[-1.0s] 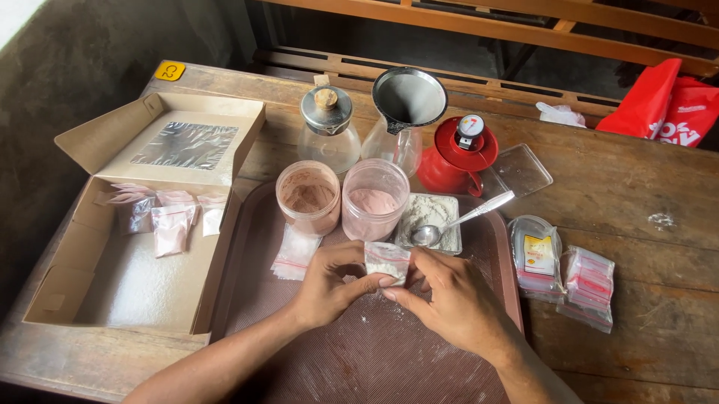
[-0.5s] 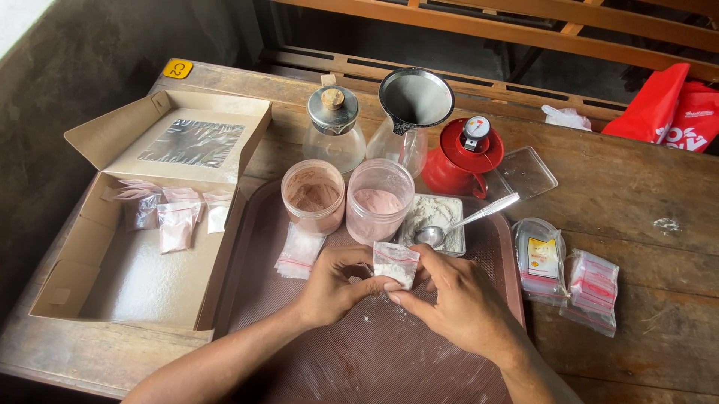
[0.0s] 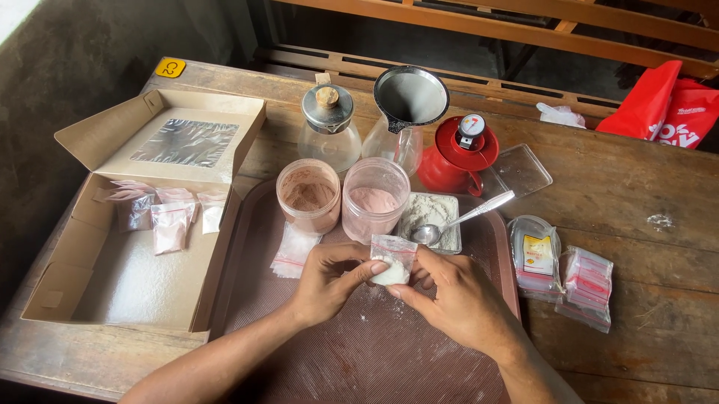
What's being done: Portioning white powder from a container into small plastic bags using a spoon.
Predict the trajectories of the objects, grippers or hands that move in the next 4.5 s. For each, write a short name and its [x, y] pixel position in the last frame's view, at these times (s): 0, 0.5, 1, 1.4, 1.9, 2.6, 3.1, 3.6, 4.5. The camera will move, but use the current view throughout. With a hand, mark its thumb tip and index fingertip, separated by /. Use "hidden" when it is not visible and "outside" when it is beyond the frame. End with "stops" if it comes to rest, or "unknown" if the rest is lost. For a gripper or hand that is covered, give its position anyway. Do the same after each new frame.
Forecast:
small zip bag of white powder: [392, 260] [401, 255] [388, 272] [353, 247] [178, 211] [206, 214] [209, 221] stops
left hand: [383, 267]/[386, 271] [390, 280]/[387, 272] [388, 285]/[396, 265] [348, 250]/[363, 244] [182, 215]/[183, 219] [200, 209]/[201, 207] [208, 209]/[210, 198] [292, 274]/[296, 257] [292, 246]/[289, 251]
right hand: [392, 293]/[406, 277] [403, 270]/[406, 255] [399, 286]/[409, 285] [430, 290]/[436, 241] [478, 268]/[489, 226] [485, 266]/[495, 227] [494, 265]/[506, 227] [492, 271]/[500, 234] [485, 273]/[490, 238]

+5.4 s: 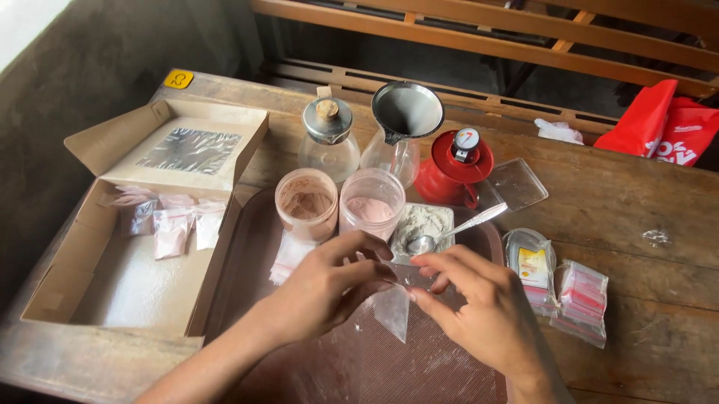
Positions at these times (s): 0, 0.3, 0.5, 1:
empty clear zip bag: [393, 303] [392, 288] [394, 282] [392, 261]
left hand: [386, 284]/[392, 277] [381, 258]/[394, 256] [378, 261]/[390, 258] [388, 284]/[373, 243]
right hand: [411, 295]/[412, 265] [412, 285]/[410, 274] [398, 308]/[403, 275] [401, 273]/[412, 286]

